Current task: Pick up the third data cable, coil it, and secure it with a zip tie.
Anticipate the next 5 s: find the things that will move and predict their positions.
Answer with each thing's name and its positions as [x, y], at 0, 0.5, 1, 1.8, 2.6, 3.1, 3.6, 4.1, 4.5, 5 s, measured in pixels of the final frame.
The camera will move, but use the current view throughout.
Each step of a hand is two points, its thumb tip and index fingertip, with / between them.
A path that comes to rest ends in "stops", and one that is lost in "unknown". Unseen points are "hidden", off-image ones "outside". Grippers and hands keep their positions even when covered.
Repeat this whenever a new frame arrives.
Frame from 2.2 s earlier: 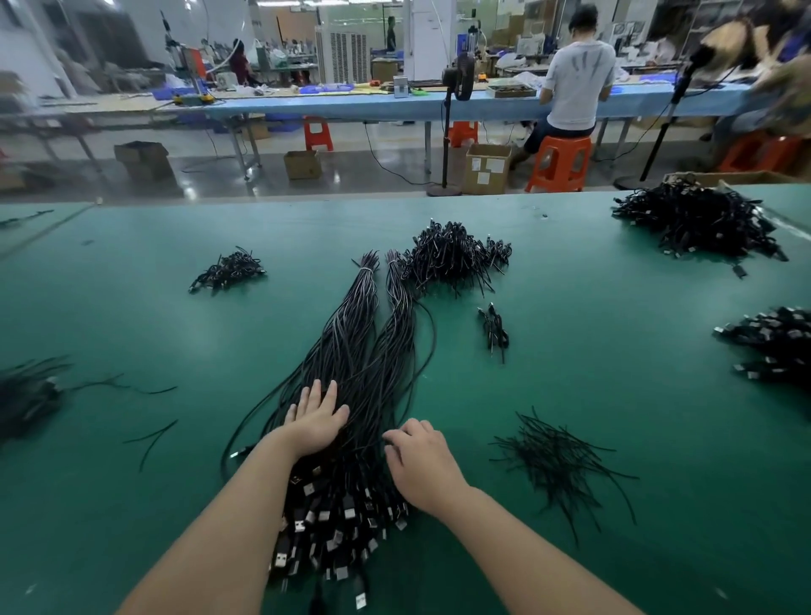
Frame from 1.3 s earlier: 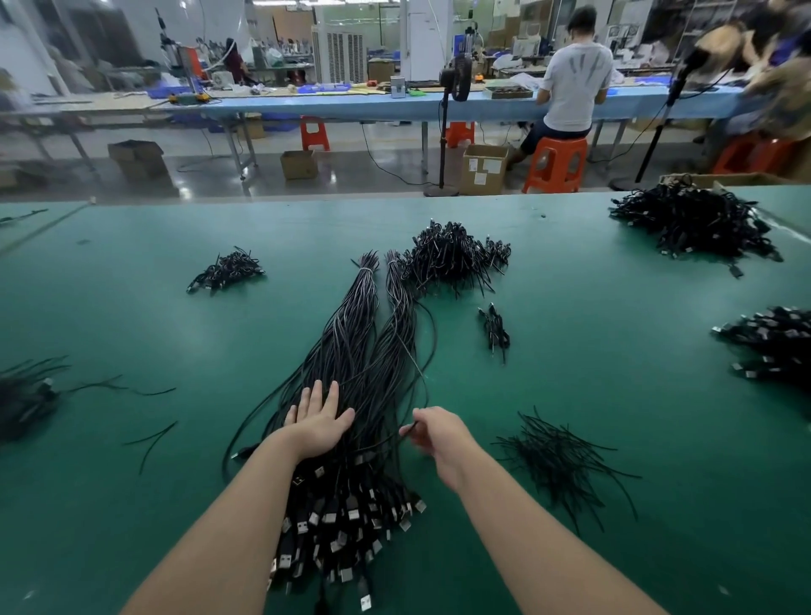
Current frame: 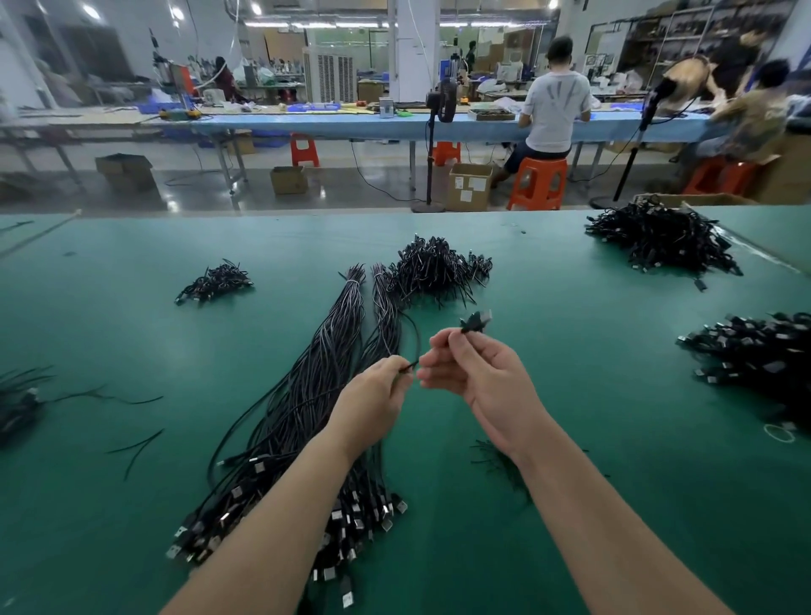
black USB data cable: [413, 365] [427, 351] [442, 431] [451, 438] [466, 444] [462, 445] [444, 410] [369, 397] [360, 377] [360, 377]
left hand: [405, 374]/[407, 375] [354, 428]/[382, 425] [356, 391]/[373, 398] [415, 305]/[440, 316] [426, 327]/[445, 336] [413, 340]/[428, 357] [400, 406]/[415, 426] [366, 373]/[388, 387] [350, 361]/[379, 361] [344, 352]/[366, 350]
right hand: [453, 335]/[430, 345] [532, 218]/[507, 228] [484, 278]/[466, 291] [420, 337]/[411, 365] [423, 354]/[427, 385] [439, 360]/[468, 382] [388, 362]/[400, 390] [376, 363]/[377, 400] [370, 383]/[387, 414] [365, 392]/[379, 436]

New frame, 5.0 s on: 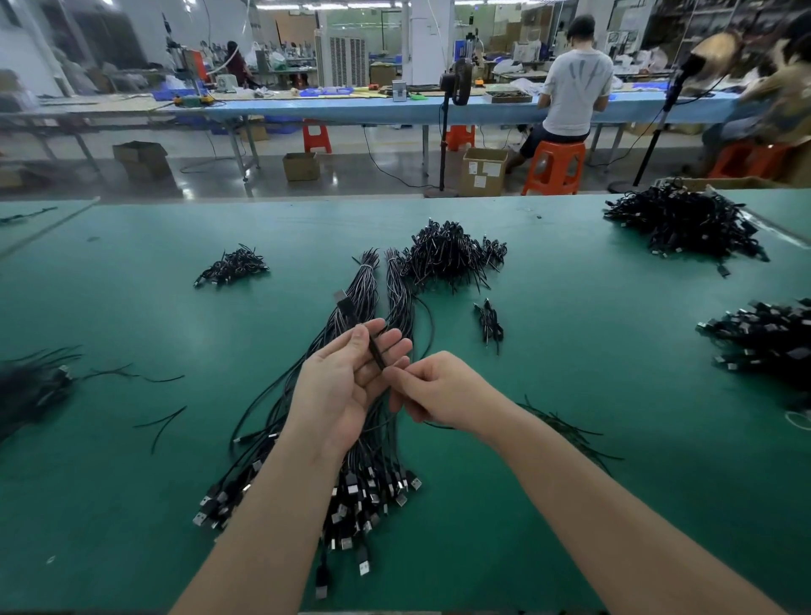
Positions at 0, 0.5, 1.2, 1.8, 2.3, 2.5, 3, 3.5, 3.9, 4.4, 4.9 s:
black USB data cable: [376, 355] [368, 347] [394, 345] [371, 347] [371, 352] [376, 353] [377, 348] [370, 354] [404, 381] [383, 358] [394, 362]
left hand: [361, 331]/[382, 329] [339, 311]/[357, 317] [386, 347]/[405, 366] [354, 321]/[379, 319] [353, 319]/[374, 319] [361, 319]/[377, 317] [363, 319]/[377, 313] [365, 318]/[388, 309] [407, 380]/[427, 375] [371, 338]/[389, 331] [386, 335]/[399, 326]
right hand: [382, 369]/[396, 412] [400, 356]/[431, 392] [404, 324]/[402, 347] [377, 362]/[391, 396] [379, 366]/[372, 369] [385, 363]/[373, 369] [389, 361]/[383, 384] [419, 357]/[453, 376] [425, 335]/[427, 352] [397, 369]/[398, 398] [394, 373]/[388, 387]

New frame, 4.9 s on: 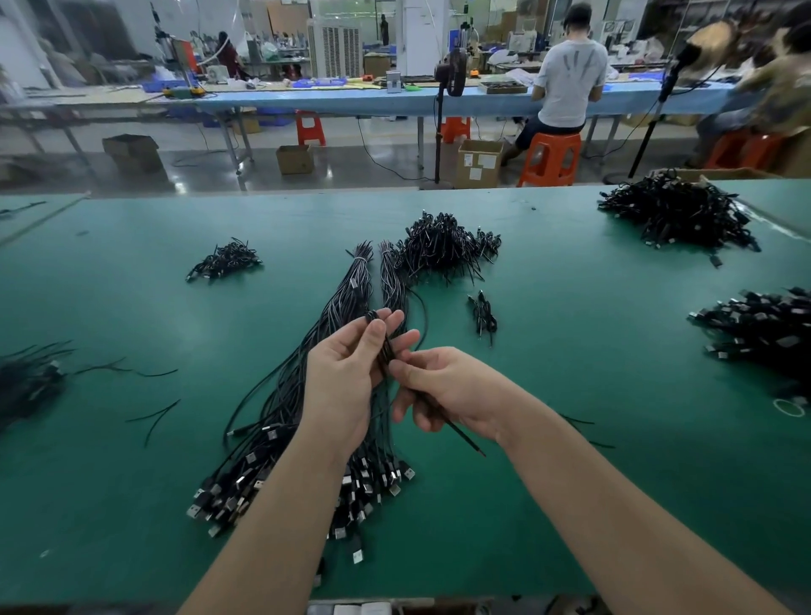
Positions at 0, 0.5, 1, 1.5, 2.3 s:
black USB data cable: [385, 353] [394, 362] [399, 363] [416, 365] [421, 375]
left hand: [377, 325]/[390, 317] [392, 338]/[407, 331] [397, 348]/[412, 342] [404, 351]/[419, 347] [417, 346]/[402, 367]
right hand: [385, 363]/[380, 378] [389, 380]/[384, 375] [382, 382]/[389, 382] [400, 370]/[395, 377] [410, 386]/[404, 397]

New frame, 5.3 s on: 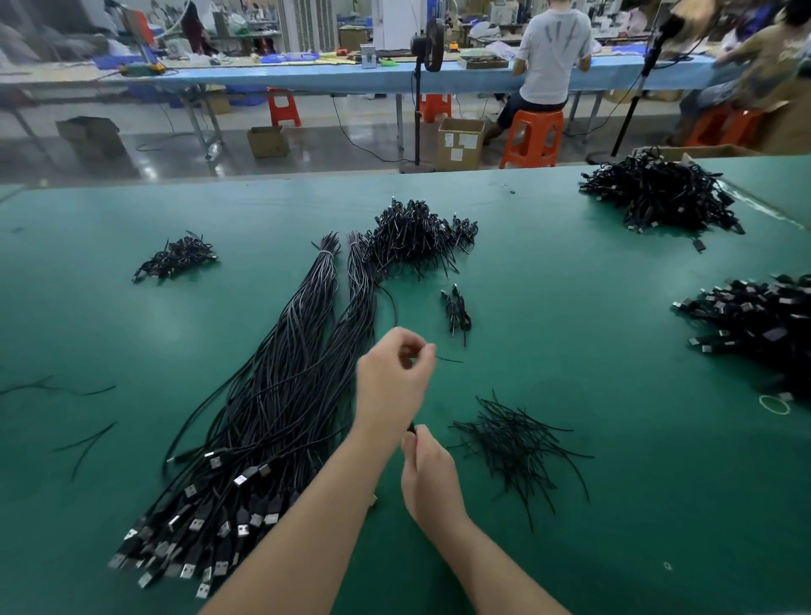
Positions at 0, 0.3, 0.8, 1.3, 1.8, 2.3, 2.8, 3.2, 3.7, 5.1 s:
black USB data cable: [412, 430] [413, 422] [412, 423] [405, 426] [405, 424] [404, 426] [395, 444] [386, 447] [385, 462] [399, 460]
thin black twist tie: [433, 356] [350, 408] [376, 406] [402, 430] [405, 430] [405, 433] [398, 436] [392, 438] [395, 447] hidden
left hand: [428, 347]/[427, 354] [338, 404]/[338, 404] [370, 434]/[366, 424] [382, 435]/[397, 426] [389, 433]/[403, 430] [389, 437]/[393, 438] [382, 457]/[399, 410] [391, 441]/[384, 433] [391, 449]/[378, 471] [385, 457]/[389, 461]
right hand: [408, 435]/[405, 460] [412, 428]/[412, 459] [414, 431]/[408, 460] [406, 434]/[406, 463] [403, 433]/[401, 457] [402, 432]/[404, 446] [392, 444]/[390, 455] [390, 446]/[393, 461] [395, 460]/[394, 472] [393, 460]/[400, 475]

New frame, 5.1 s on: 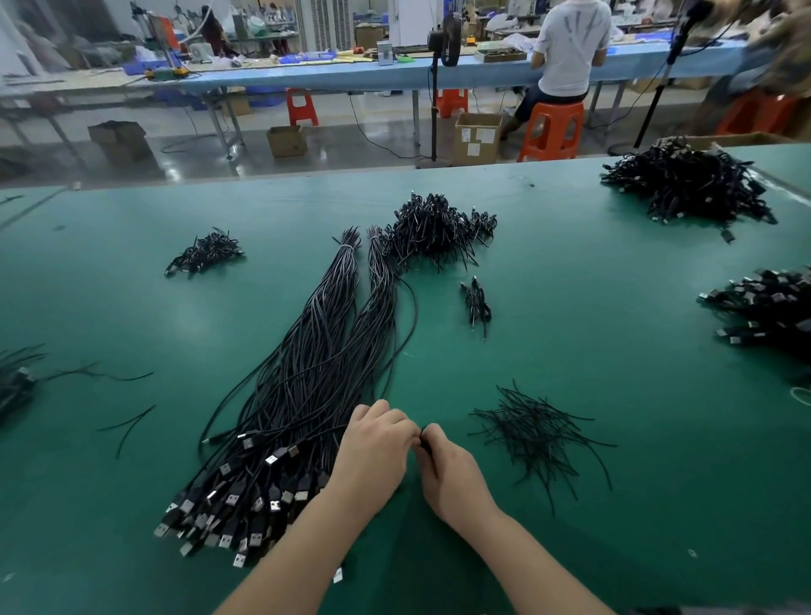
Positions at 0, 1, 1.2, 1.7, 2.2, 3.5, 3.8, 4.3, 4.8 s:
black USB data cable: [422, 444] [417, 455] [401, 426] [421, 399] [438, 407] [417, 386] [424, 402] [421, 397] [428, 399]
left hand: [408, 441]/[413, 445] [383, 445]/[389, 449] [390, 421]/[394, 426] [411, 397]/[411, 402] [414, 394]/[415, 402] [408, 390]/[411, 401] [412, 395]/[407, 404] [399, 389]/[403, 399] [411, 392]/[407, 401]
right hand: [416, 444]/[423, 458] [412, 454]/[416, 462] [444, 393]/[416, 421] [413, 391]/[409, 395] [417, 388]/[414, 401] [414, 391]/[413, 383] [419, 393]/[413, 386] [425, 409]/[398, 389] [419, 378]/[421, 369]

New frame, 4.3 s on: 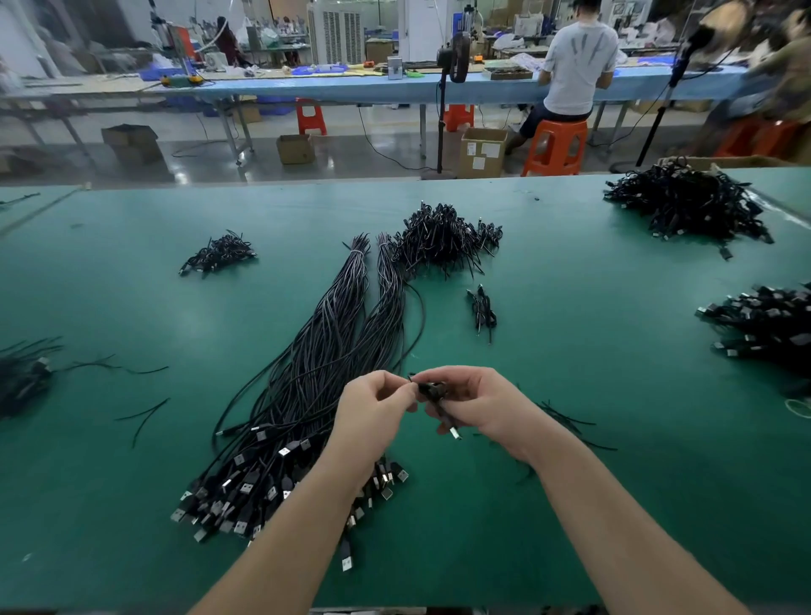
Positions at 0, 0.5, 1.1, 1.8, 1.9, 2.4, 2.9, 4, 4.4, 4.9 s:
black USB data cable: [432, 393] [440, 396] [431, 382] [431, 384] [418, 379] [421, 390] [433, 392] [439, 402] [428, 398] [430, 394]
left hand: [411, 386]/[415, 395] [423, 388]/[420, 396] [416, 381]/[417, 392] [416, 375]/[418, 384] [404, 369]/[410, 378] [408, 376]/[412, 383] [413, 386]/[415, 389] [422, 394]/[425, 401] [412, 385]/[419, 393] [412, 387]/[414, 391]
right hand: [436, 406]/[411, 385] [431, 375]/[432, 367] [426, 390]/[420, 377] [442, 369]/[445, 343] [437, 381]/[435, 345] [425, 390]/[412, 372] [427, 369]/[427, 373] [431, 383]/[421, 402] [434, 403]/[416, 378] [426, 381]/[422, 405]

